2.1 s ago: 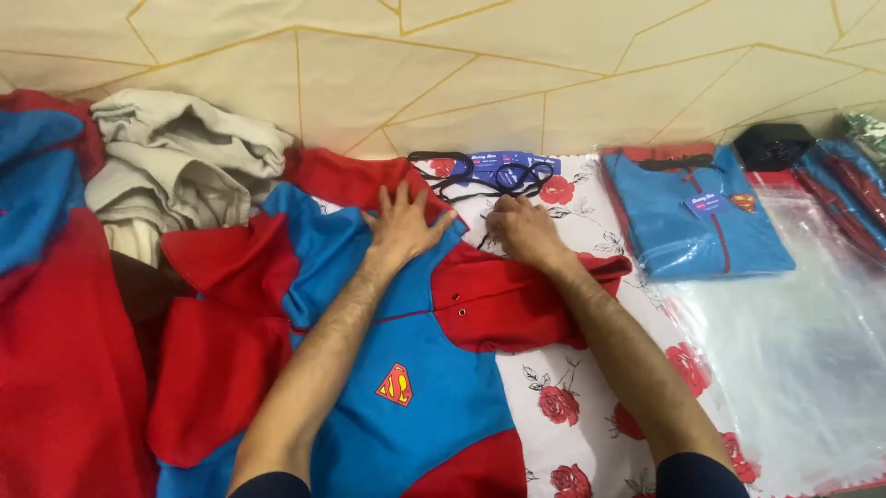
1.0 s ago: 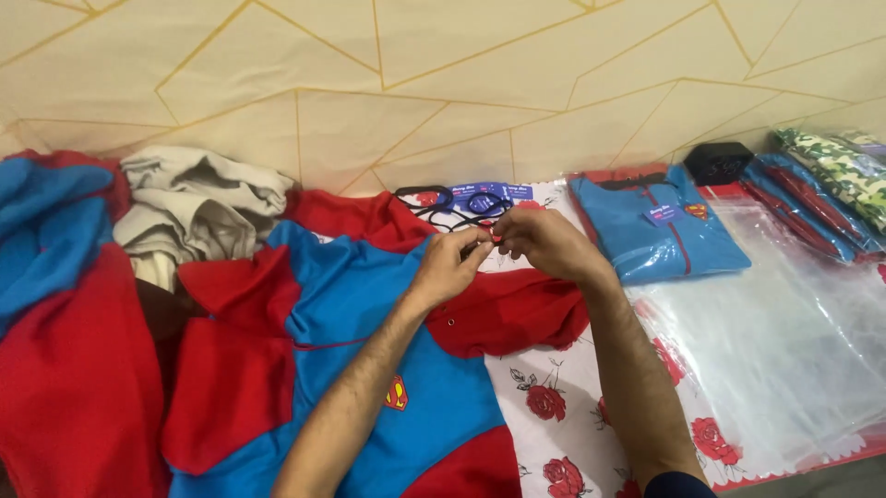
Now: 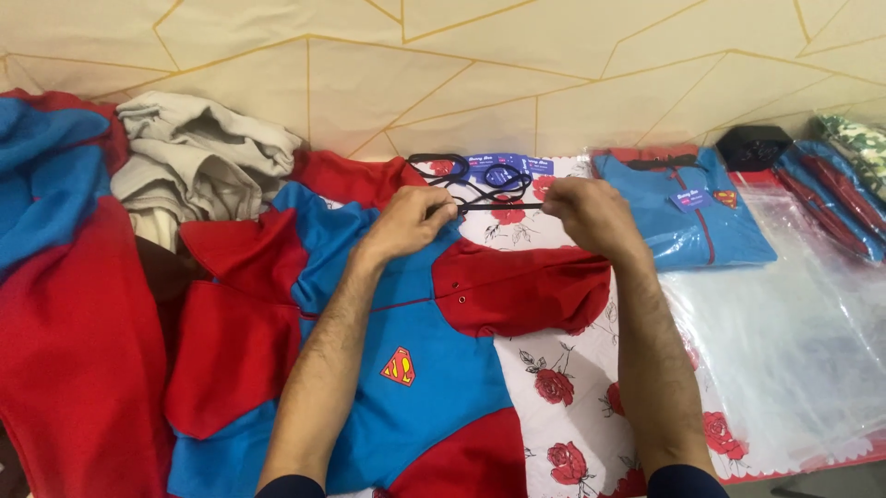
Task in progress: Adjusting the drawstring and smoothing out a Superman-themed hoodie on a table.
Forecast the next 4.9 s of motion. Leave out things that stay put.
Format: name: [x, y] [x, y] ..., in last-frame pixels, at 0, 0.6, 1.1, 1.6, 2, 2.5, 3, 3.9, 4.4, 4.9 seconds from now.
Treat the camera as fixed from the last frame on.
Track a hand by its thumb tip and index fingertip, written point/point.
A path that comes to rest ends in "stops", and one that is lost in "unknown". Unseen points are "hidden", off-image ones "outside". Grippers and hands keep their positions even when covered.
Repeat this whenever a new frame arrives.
black drawstring: [498, 196] [496, 216] [477, 207] [490, 233] [491, 216] [496, 219] [508, 226] [499, 238] [512, 194] [499, 246]
left hand: [453, 211]/[451, 219] [490, 222]/[484, 234] [441, 200]/[435, 215] [486, 219]/[476, 238] [461, 211]/[453, 224] [466, 204]/[458, 217] [482, 216]/[471, 229] [489, 219]/[477, 239] [423, 182]/[417, 203] [491, 219]/[480, 234]
right hand: [548, 206]/[545, 206] [497, 231]/[486, 210] [561, 207]/[558, 203] [509, 236]/[489, 211] [528, 222]/[527, 225] [558, 217]/[547, 183] [525, 227]/[521, 229] [499, 235]/[494, 235] [580, 203]/[577, 202] [494, 242]/[483, 232]

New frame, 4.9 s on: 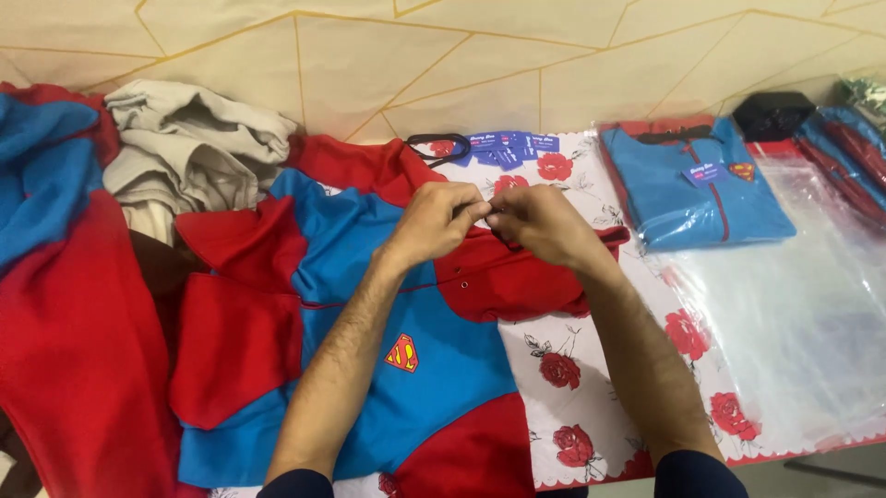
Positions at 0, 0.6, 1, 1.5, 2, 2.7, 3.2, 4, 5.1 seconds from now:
black drawstring: [498, 231] [475, 218] [460, 216] [468, 223] [474, 232] [394, 221] [430, 245] [378, 227] [347, 244]
left hand: [488, 204]/[478, 220] [395, 215]/[388, 227] [330, 229]/[328, 222] [380, 220]/[378, 208] [458, 234]/[453, 239] [322, 228]/[321, 223] [411, 232]/[416, 217] [331, 232]/[328, 233] [457, 250]/[458, 246]
right hand: [493, 227]/[482, 217] [501, 229]/[497, 225] [522, 215]/[520, 212] [509, 219]/[506, 213] [488, 230]/[485, 227] [508, 219]/[501, 217] [490, 235]/[486, 230] [502, 223]/[497, 222] [475, 239]/[471, 238]

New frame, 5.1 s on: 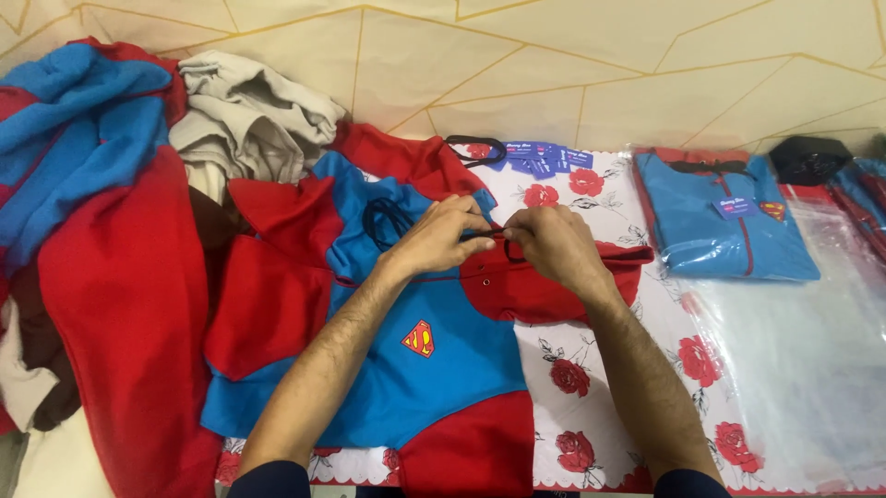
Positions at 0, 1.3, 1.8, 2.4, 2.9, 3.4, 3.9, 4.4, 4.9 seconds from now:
black drawstring: [388, 223] [439, 223] [390, 225] [423, 238] [416, 240] [419, 246] [392, 229] stops
blue and red Superman hoodie: [410, 293] [410, 293] [410, 293] [410, 293] [410, 293] [410, 293] [410, 293] [369, 293] [376, 290]
left hand: [490, 243]/[491, 239] [416, 197]/[422, 186] [487, 239]/[484, 238] [417, 237]/[410, 237] [408, 242]/[403, 244] [410, 253]/[405, 255] [491, 280]/[487, 277] [494, 291]/[495, 289] [474, 289]/[468, 291]
right hand: [509, 234]/[504, 233] [509, 238]/[504, 237] [502, 243]/[498, 244] [485, 247]/[482, 247] [472, 250]/[470, 255] [484, 260]/[486, 270] [495, 274]/[496, 284] [502, 287]/[501, 290] [499, 293]/[498, 275]

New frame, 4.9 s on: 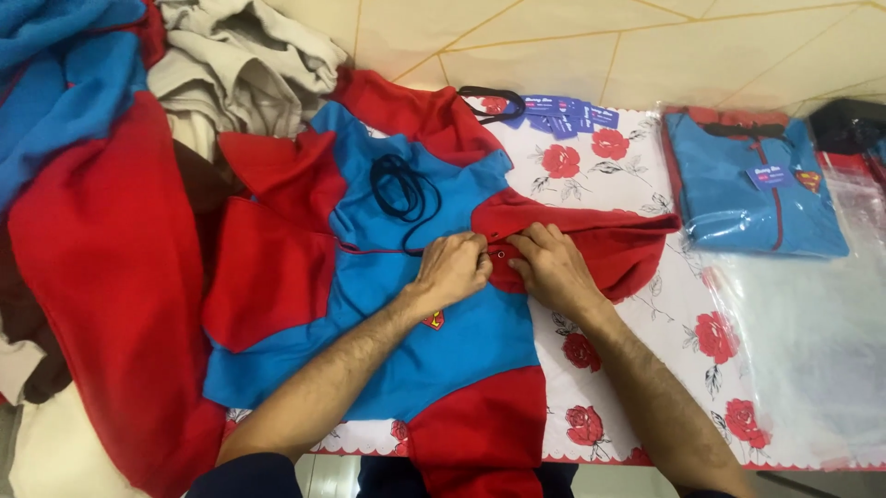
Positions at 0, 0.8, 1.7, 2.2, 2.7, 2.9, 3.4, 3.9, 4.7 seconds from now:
left hand: [486, 258]/[479, 260] [489, 261]/[482, 263] [492, 255]/[490, 260] [498, 255]/[496, 258] [499, 251]/[499, 257] [502, 252]/[498, 244] stops
right hand: [513, 263]/[512, 244] [510, 261]/[510, 250] [518, 259]/[514, 252] [515, 251]/[509, 240] [511, 256]/[513, 248] [513, 255]/[514, 248] [520, 249]/[521, 243] stops

